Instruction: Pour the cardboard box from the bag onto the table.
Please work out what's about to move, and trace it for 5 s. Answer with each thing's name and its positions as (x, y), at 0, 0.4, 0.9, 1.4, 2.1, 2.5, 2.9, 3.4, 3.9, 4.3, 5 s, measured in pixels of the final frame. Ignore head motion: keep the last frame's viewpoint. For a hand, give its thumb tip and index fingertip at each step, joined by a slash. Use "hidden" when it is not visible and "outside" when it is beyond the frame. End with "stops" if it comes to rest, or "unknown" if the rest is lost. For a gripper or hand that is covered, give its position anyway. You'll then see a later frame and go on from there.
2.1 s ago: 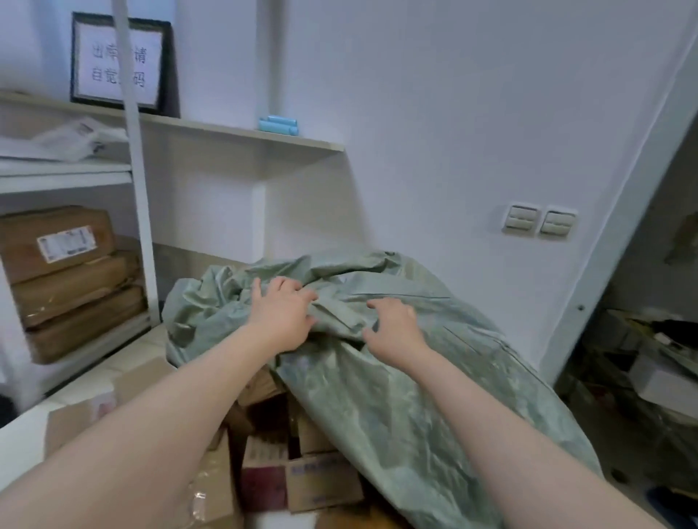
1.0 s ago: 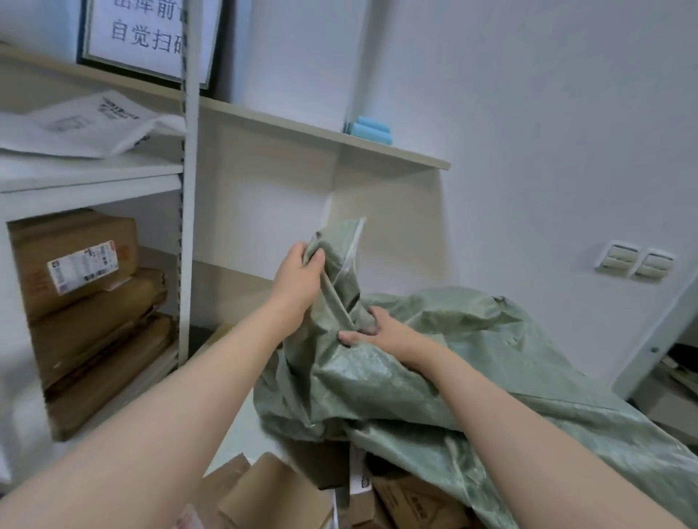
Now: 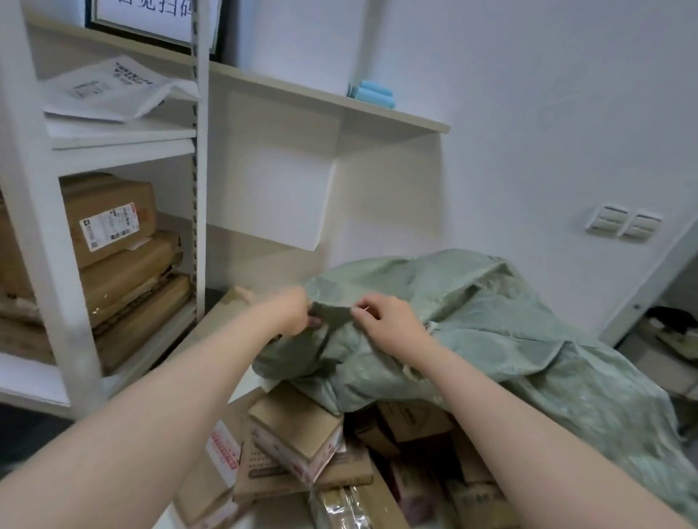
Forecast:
green woven bag: (458, 338) (494, 360) (570, 398) (600, 413) (456, 298) (404, 325) (408, 343) (464, 334) (523, 355) (519, 346) (466, 334)
left hand: (321, 320)/(301, 317) (329, 268)/(324, 265) (332, 331)/(335, 310) (324, 348)/(272, 311) (366, 236)/(332, 214) (319, 283)/(295, 283) (337, 335)/(302, 302) (532, 304)/(509, 264) (589, 404)/(592, 324) (565, 301)/(560, 301) (551, 312)/(528, 295)
right hand: (351, 307)/(351, 309) (499, 364)/(493, 343) (485, 432)/(493, 383) (670, 391)/(659, 392) (554, 262)/(555, 262) (434, 277)/(452, 262) (431, 299)/(452, 281) (550, 313)/(560, 310) (620, 412)/(675, 375) (647, 346)/(639, 346) (584, 354)/(589, 336)

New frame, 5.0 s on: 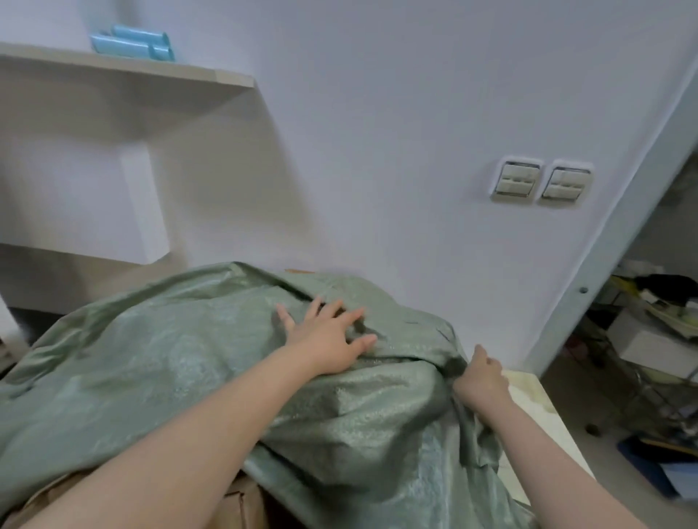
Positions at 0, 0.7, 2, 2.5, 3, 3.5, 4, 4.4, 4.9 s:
green woven bag: (273, 371) (244, 373) (245, 307) (207, 321) (161, 335) (107, 314) (196, 301) (219, 310) (214, 310)
left hand: (376, 332)/(363, 305) (292, 458)/(314, 351) (341, 295)/(333, 283) (259, 349)/(261, 280) outside/(33, 374) (57, 245)/(67, 234) (105, 276)/(130, 272) (108, 322)/(133, 303) (310, 311)/(312, 260)
right hand: (461, 379)/(478, 349) (436, 406)/(416, 371) (405, 312)/(415, 322) (344, 306)/(357, 286) (164, 331)/(158, 309) (158, 216)/(152, 219) (171, 285)/(201, 269) (178, 274)/(192, 260) (446, 348)/(472, 365)

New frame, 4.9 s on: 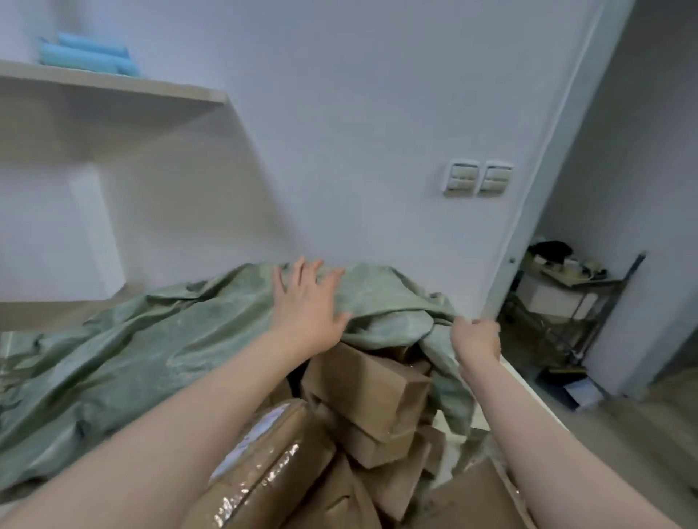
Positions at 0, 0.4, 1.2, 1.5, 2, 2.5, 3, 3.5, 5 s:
green woven bag: (245, 327) (375, 304) (354, 297) (308, 306) (256, 337) (207, 346) (164, 358) (131, 377) outside
left hand: (351, 309)/(341, 263) (452, 362)/(471, 291) (462, 315)/(439, 297) (414, 319)/(408, 251) (347, 307)/(346, 303) (358, 270)/(352, 241) (308, 268)/(291, 288) (250, 318)/(266, 318) (28, 377)/outside
right hand: (458, 319)/(475, 329) (480, 337)/(468, 375) (455, 288)/(452, 265) (399, 298)/(386, 284) (401, 274)/(421, 275) (349, 294)/(337, 284) (311, 279)/(304, 287) (272, 313)/(281, 316) outside/(15, 385)

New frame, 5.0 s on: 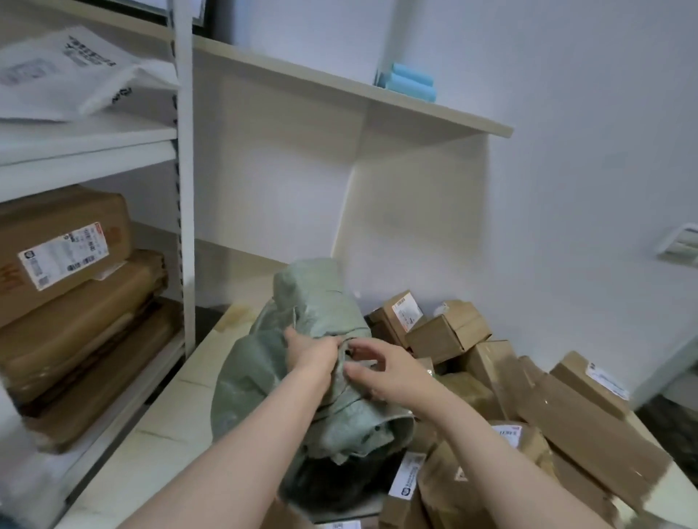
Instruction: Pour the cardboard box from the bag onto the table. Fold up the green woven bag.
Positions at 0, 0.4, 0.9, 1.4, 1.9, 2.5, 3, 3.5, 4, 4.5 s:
green woven bag: (305, 365) (308, 317) (307, 315) (285, 334) (249, 344) (237, 319) (238, 318) (236, 326) stops
small cardboard box with red-white tape: hidden hidden hidden hidden hidden hidden hidden outside outside (328, 459)
left hand: (347, 332)/(302, 326) (286, 290)/(283, 269) (266, 269)/(246, 293) (243, 320)/(243, 309) (214, 309)/(230, 317) (236, 352)/(230, 317) (227, 359)/(222, 312) (268, 412)/(252, 416) outside/(212, 526) outside/(215, 519)
right hand: (344, 360)/(347, 337) (347, 291)/(332, 309) (284, 314)/(303, 283) (284, 299)/(305, 279) (275, 339)/(277, 322) (240, 325)/(256, 318) (247, 340)/(267, 325) (308, 422)/(309, 431) outside/(228, 501) (309, 436)/(345, 406)

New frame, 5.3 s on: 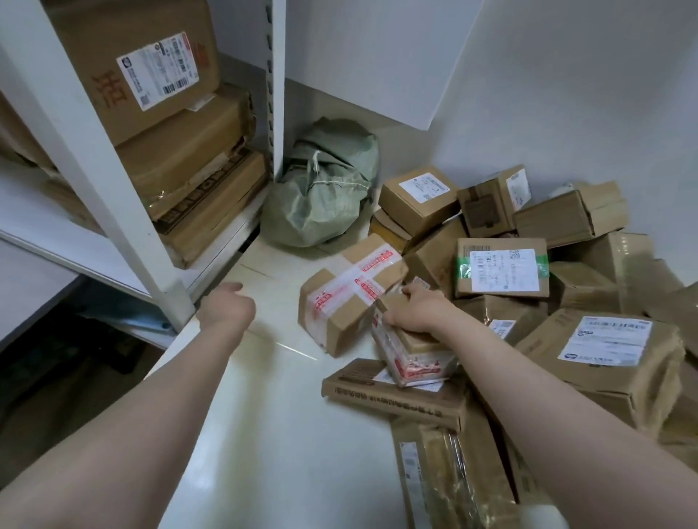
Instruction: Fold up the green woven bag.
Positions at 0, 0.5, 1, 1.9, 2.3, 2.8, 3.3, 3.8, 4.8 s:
cardboard box with red-white tape and red handwriting: (351, 292) (337, 300) (259, 294) (246, 270) stops
small cardboard box with red-white tape: (412, 340) (411, 337) (332, 305) (370, 317) (340, 318) (308, 322) (312, 327) (306, 373) (199, 349)
flat printed cardboard box: (395, 393) (395, 393) (395, 393) (395, 393) (395, 393) (391, 359) (396, 333) (383, 349) (299, 389)
left hand: (239, 301)/(239, 285) (325, 315)/(318, 267) (277, 292)/(232, 259) (348, 279)/(347, 279) (321, 310)/(338, 330) (247, 355)/(219, 363) (330, 337)/(299, 279) (327, 395)/(304, 350) (219, 378)/(218, 349)
right hand: (384, 312)/(404, 286) (380, 301)/(414, 285) (313, 275)/(358, 271) (376, 289)/(403, 301) (368, 363)/(377, 330) (427, 368)/(414, 352) (417, 334)/(424, 314) (402, 346)/(406, 335) (312, 414)/(318, 412)

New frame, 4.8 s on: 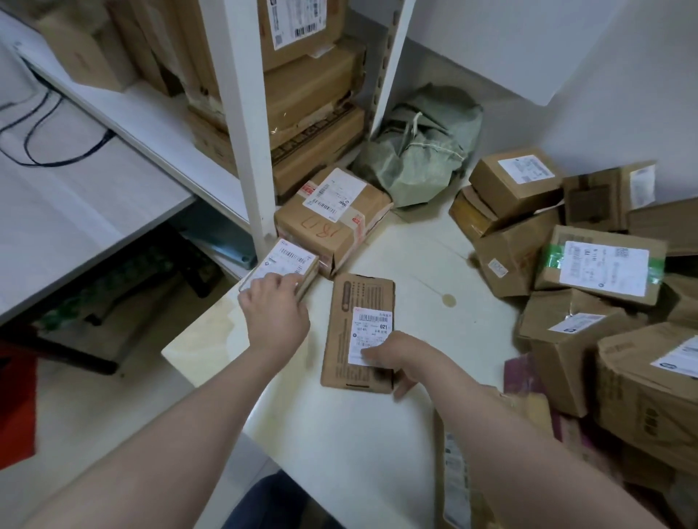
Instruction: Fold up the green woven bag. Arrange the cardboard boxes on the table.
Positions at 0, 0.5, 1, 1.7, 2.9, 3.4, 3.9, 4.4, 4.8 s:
flat printed cardboard box: (359, 332) (343, 348) (326, 338) (326, 338) (326, 338) (326, 338) hidden hidden hidden
long cardboard box with glossy clear tape: (469, 480) (469, 480) (469, 480) (445, 434) (395, 263) (379, 239) (379, 239) hidden hidden
left hand: (294, 300)/(297, 276) (368, 313)/(384, 283) (465, 329)/(467, 316) (459, 333)/(454, 343) (390, 238)/(383, 207) (659, 263)/(620, 270) outside outside outside
right hand: (368, 356)/(371, 358) (373, 344)/(394, 328) (511, 318)/(499, 313) (453, 443)/(514, 393) (416, 257)/(443, 263) outside outside outside outside

